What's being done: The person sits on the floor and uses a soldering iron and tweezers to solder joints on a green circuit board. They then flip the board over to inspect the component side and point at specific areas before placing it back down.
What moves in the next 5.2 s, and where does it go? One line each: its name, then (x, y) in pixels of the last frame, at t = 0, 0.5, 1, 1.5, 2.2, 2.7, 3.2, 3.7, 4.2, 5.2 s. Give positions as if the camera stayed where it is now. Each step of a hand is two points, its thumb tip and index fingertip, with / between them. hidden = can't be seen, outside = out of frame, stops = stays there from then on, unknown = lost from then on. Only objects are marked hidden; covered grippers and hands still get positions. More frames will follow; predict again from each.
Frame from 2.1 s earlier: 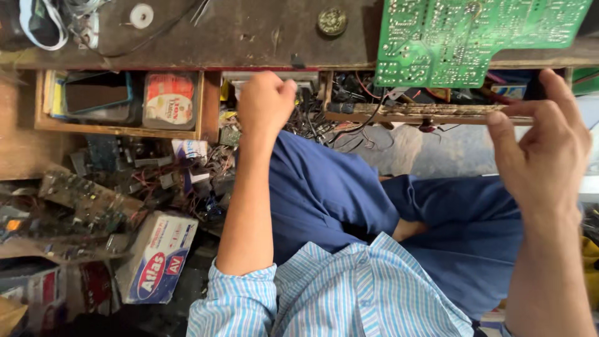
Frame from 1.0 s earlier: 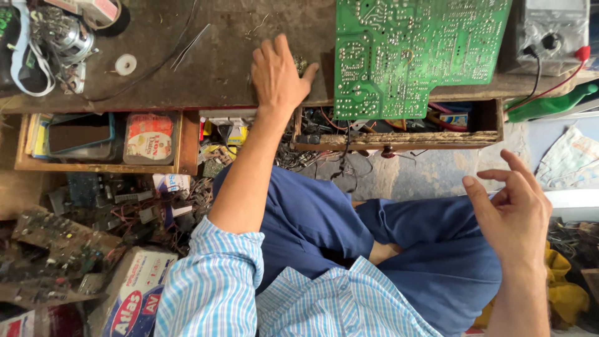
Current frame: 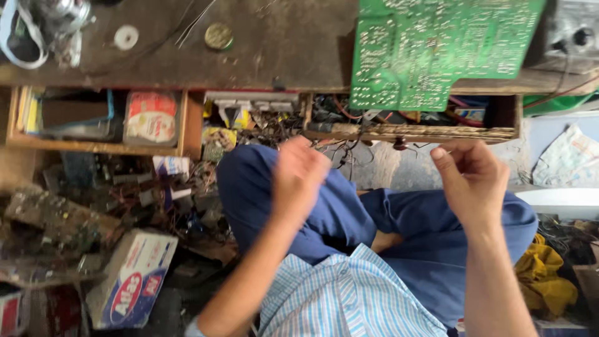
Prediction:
green and orange circuit board: (432, 49) (432, 49) (432, 49) (432, 49) (432, 49) (432, 49) (432, 49) (434, 51) (459, 56) (388, 38)
left hand: (322, 160)/(308, 145) (308, 163)/(317, 154) (229, 63)/(252, 80) (229, 74)/(243, 99) (214, 94)/(231, 108) (232, 98)/(246, 106) (341, 108)/(337, 89) (337, 113)/(340, 101) (353, 125)/(353, 111) (389, 61)/(384, 20)
right hand: (437, 151)/(444, 150) (431, 188)/(436, 184) (579, 192)/(578, 191) (519, 260)/(524, 262) (486, 197)/(493, 196) (505, 238)/(514, 238) (524, 80)/(523, 72) (519, 85)/(516, 78) (515, 106)/(522, 100) (400, 76)/(388, 76)

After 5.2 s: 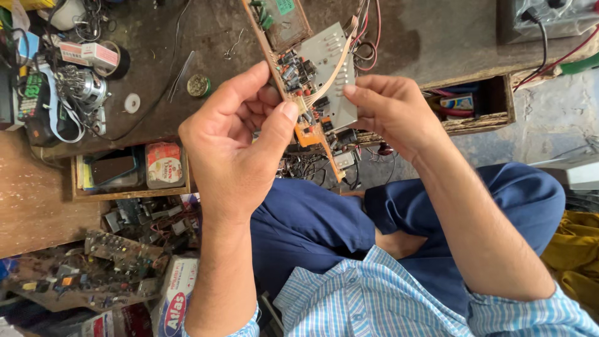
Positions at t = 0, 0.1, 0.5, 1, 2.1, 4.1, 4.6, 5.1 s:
green and orange circuit board: (301, 75) (304, 76) (300, 75) (298, 74) (277, 79) hidden (268, 75) (267, 65)
left hand: (289, 105)/(274, 71) (293, 106)/(275, 71) (288, 104)/(273, 64) (284, 103)/(269, 64) (210, 71)/(214, 41) unknown
right hand: (350, 92)/(342, 92) (341, 92)/(333, 90) (334, 91)/(324, 84) (333, 90)/(324, 85) (421, 122)/(423, 105) (431, 137)/(447, 125) (421, 139)/(441, 127) (418, 144)/(437, 132)

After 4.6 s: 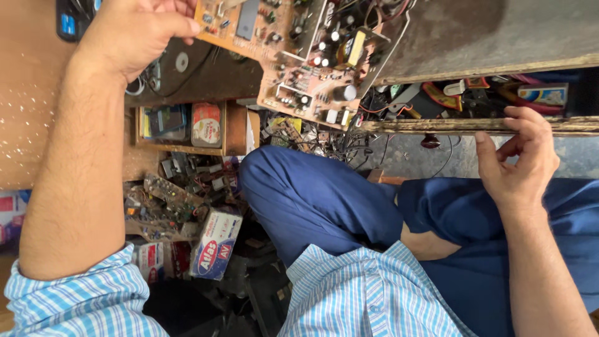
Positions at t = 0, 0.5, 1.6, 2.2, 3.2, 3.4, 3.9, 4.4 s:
green and orange circuit board: (304, 42) (303, 30) (307, 26) stops
left hand: (195, 28)/(201, 14) (196, 18)/outside (198, 19)/outside (198, 21)/(204, 7) (199, 20)/(204, 8) (199, 21)/(204, 7) (201, 20)/(203, 7) (199, 24)/(209, 11)
right hand: (480, 135)/(510, 124) (475, 139)/(503, 128) (308, 139)/(311, 126) (306, 141)/(311, 124) (326, 141)/(322, 133) (327, 142)/(320, 132) (328, 142)/(325, 132) (308, 127)/(324, 125)

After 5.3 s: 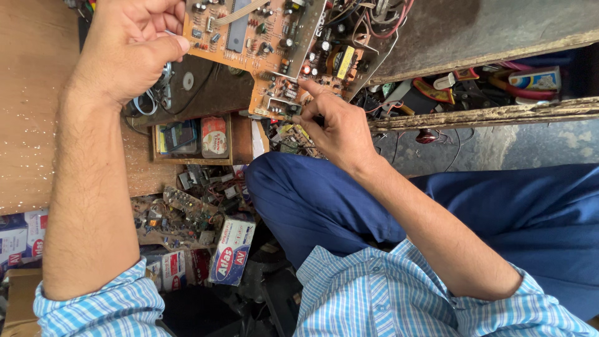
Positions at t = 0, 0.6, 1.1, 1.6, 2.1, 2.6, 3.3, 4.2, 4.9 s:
left hand: (188, 45)/(192, 35) (189, 47)/(192, 36) (194, 51)/(200, 37) (192, 52)/(200, 39) (198, 50)/(200, 38) (198, 48)/(202, 36) (203, 47)/(207, 31) (192, 29)/outside (192, 60)/outside
right hand: (297, 121)/(314, 118) (297, 133)/(307, 128) (285, 139)/(302, 135) (287, 149)/(303, 141) (286, 146)/(302, 142) (287, 152)/(303, 144) (284, 151)/(300, 139) (414, 142)/(428, 142) (412, 136)/(425, 138)

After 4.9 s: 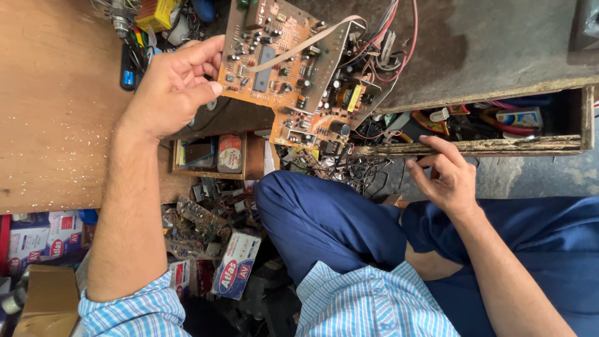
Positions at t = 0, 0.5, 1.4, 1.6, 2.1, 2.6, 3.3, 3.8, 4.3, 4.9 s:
green and orange circuit board: (299, 70) (302, 72) (296, 69) (297, 68) (298, 70) (299, 73) (298, 76) (299, 80) (313, 62) (305, 90)
left hand: (219, 90)/(227, 39) (222, 95)/(229, 44) (217, 85)/(226, 35) (216, 87)/(225, 37) (218, 90)/(225, 41) (218, 94)/(225, 45) (223, 102)/(229, 50) (236, 107)/(244, 57) (365, 73)/(362, 14) (318, 145)/(303, 97)
right hand: (409, 163)/(422, 166) (409, 161)/(423, 165) (408, 161)/(422, 165) (408, 162)/(422, 166) (409, 161)/(423, 165) (408, 160)/(422, 165) (408, 160)/(424, 164) (407, 174)/(418, 169) (300, 135)/(290, 100) (340, 99)/(345, 78)

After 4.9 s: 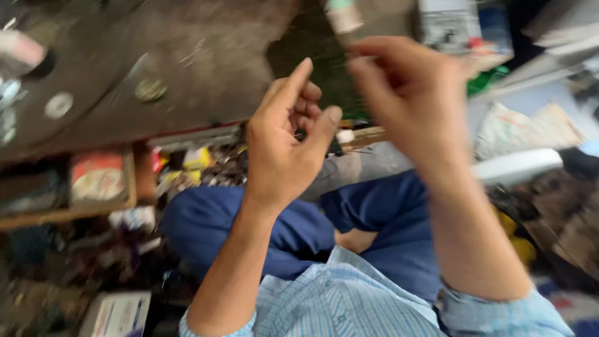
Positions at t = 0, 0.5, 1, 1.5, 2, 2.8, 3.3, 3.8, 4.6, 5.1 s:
green and orange circuit board: (318, 66) (374, 86) (332, 76) (331, 83) (341, 87) stops
left hand: (321, 122)/(301, 77) (299, 132)/(305, 116) (270, 115)/(275, 102) (278, 121)/(279, 105) (299, 131)/(301, 113) (299, 133)/(301, 112) (290, 134)/(291, 111) (283, 134)/(283, 112) (294, 134)/(294, 112) (288, 135)/(287, 113)
right hand: (364, 70)/(362, 55) (458, 80)/(460, 67) (396, 88)/(406, 70) (372, 115)/(407, 81) (371, 120)/(408, 79) (371, 120)/(413, 80) stops

